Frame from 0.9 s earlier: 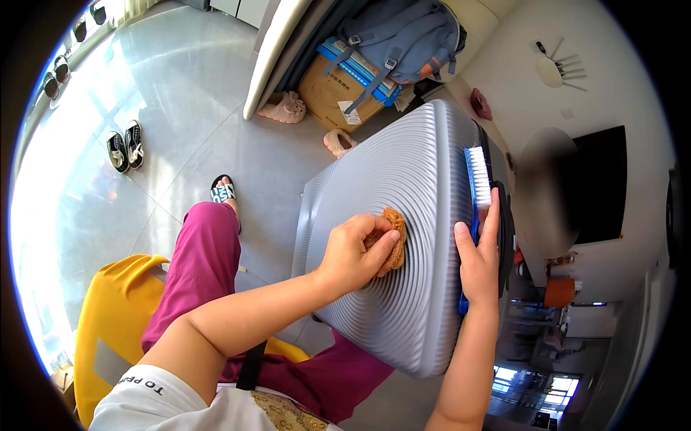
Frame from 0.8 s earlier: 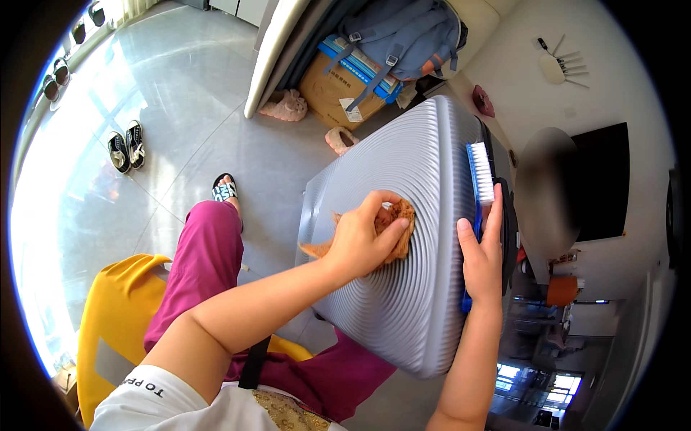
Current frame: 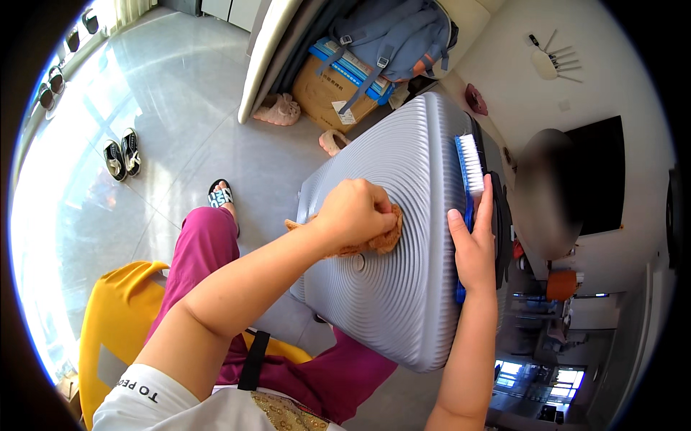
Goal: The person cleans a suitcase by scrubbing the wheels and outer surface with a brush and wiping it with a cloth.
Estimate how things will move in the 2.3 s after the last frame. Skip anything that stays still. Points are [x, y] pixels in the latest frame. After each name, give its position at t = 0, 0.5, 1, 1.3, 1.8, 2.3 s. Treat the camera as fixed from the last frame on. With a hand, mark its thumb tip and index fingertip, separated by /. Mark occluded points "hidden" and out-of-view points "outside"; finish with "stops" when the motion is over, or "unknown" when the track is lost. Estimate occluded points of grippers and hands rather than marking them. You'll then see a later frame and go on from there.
orange-brown cleaning cloth: [380, 233] [371, 207] [320, 208] [318, 207] [367, 233] [352, 230]
left hand: [390, 221]/[382, 219] [384, 204]/[375, 193] [387, 216]/[392, 201] [381, 226]/[390, 215] [380, 220]/[377, 203] [389, 223]/[397, 214]

